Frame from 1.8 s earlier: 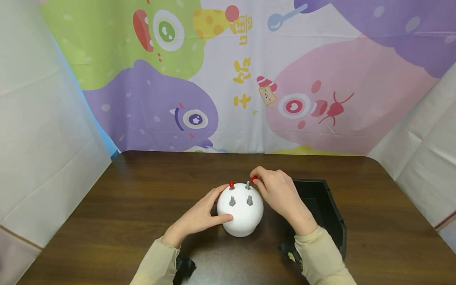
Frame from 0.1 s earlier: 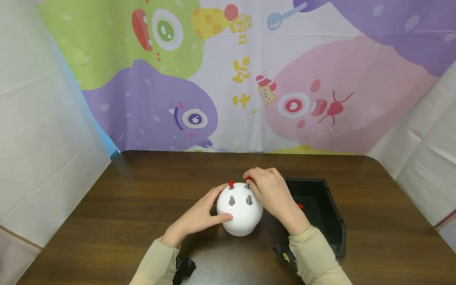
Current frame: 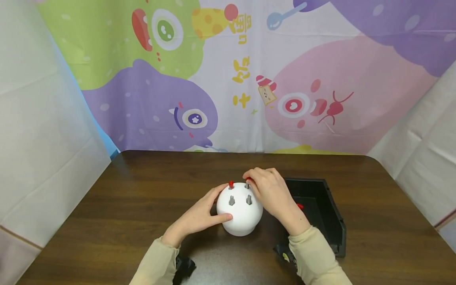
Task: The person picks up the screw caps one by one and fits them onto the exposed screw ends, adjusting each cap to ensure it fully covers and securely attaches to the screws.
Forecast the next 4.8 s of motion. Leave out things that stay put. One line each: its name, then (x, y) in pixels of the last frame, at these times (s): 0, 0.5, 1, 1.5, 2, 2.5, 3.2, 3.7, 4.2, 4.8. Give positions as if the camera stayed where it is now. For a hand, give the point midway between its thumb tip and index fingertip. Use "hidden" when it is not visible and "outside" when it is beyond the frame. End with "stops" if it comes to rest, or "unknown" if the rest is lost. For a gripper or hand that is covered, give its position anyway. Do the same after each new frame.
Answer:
right hand: (243, 178) (242, 179) (242, 180) (242, 180) (242, 181) (241, 183) (241, 183) (248, 178) (269, 177) (294, 175)

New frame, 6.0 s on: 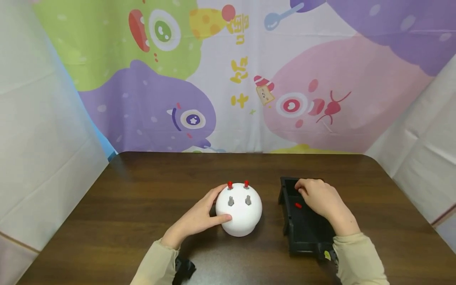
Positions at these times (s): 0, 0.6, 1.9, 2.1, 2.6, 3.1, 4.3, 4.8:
right hand: (291, 187) (291, 191) (287, 200) (288, 204) (291, 207) (292, 206) (297, 204) (295, 202)

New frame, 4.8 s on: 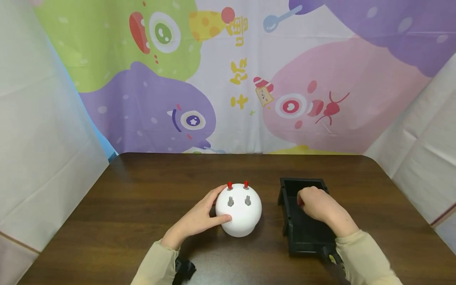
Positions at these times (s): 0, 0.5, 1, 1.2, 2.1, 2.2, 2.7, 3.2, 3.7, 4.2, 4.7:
red screw cap: (299, 199) (299, 195) (285, 192) (279, 191) (244, 191) (241, 192) (236, 193) (232, 195) stops
right hand: (294, 202) (292, 196) (277, 193) (271, 191) (241, 189) (239, 189) (233, 190) (229, 191) (226, 192) stops

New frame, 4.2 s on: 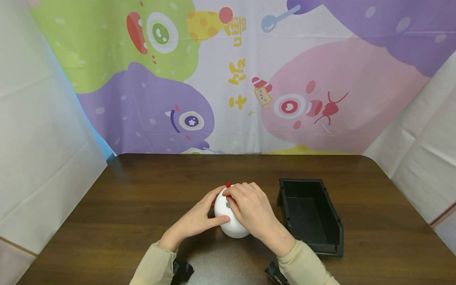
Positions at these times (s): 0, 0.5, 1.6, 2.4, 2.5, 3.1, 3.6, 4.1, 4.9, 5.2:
right hand: (224, 194) (223, 194) (223, 197) (224, 197) (224, 197) (231, 196) (259, 189) (282, 183) (284, 201) (284, 204)

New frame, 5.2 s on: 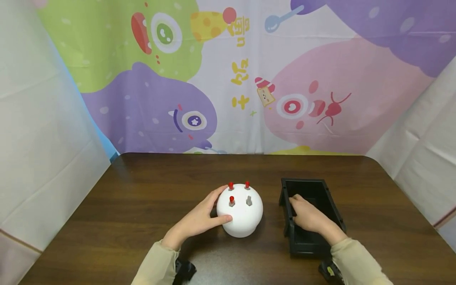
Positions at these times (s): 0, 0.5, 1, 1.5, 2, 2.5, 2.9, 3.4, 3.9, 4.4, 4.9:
red screw cap: hidden hidden hidden hidden hidden hidden hidden (293, 202) (293, 199) (294, 195) (287, 192)
right hand: (287, 204) (283, 202) (282, 201) (283, 202) (282, 202) (283, 201) (283, 203) (285, 201) (285, 199) (286, 194) (278, 191)

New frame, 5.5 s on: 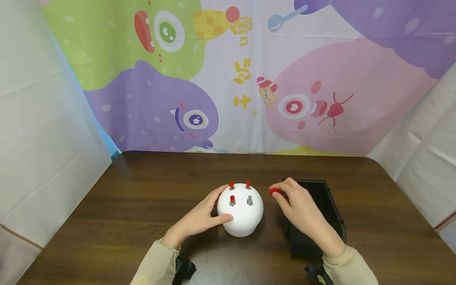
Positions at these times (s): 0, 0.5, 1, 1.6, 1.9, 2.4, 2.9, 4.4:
red screw cap: (274, 191) (265, 192) (253, 195) (252, 194) stops
right hand: (267, 190) (258, 194) (248, 196) stops

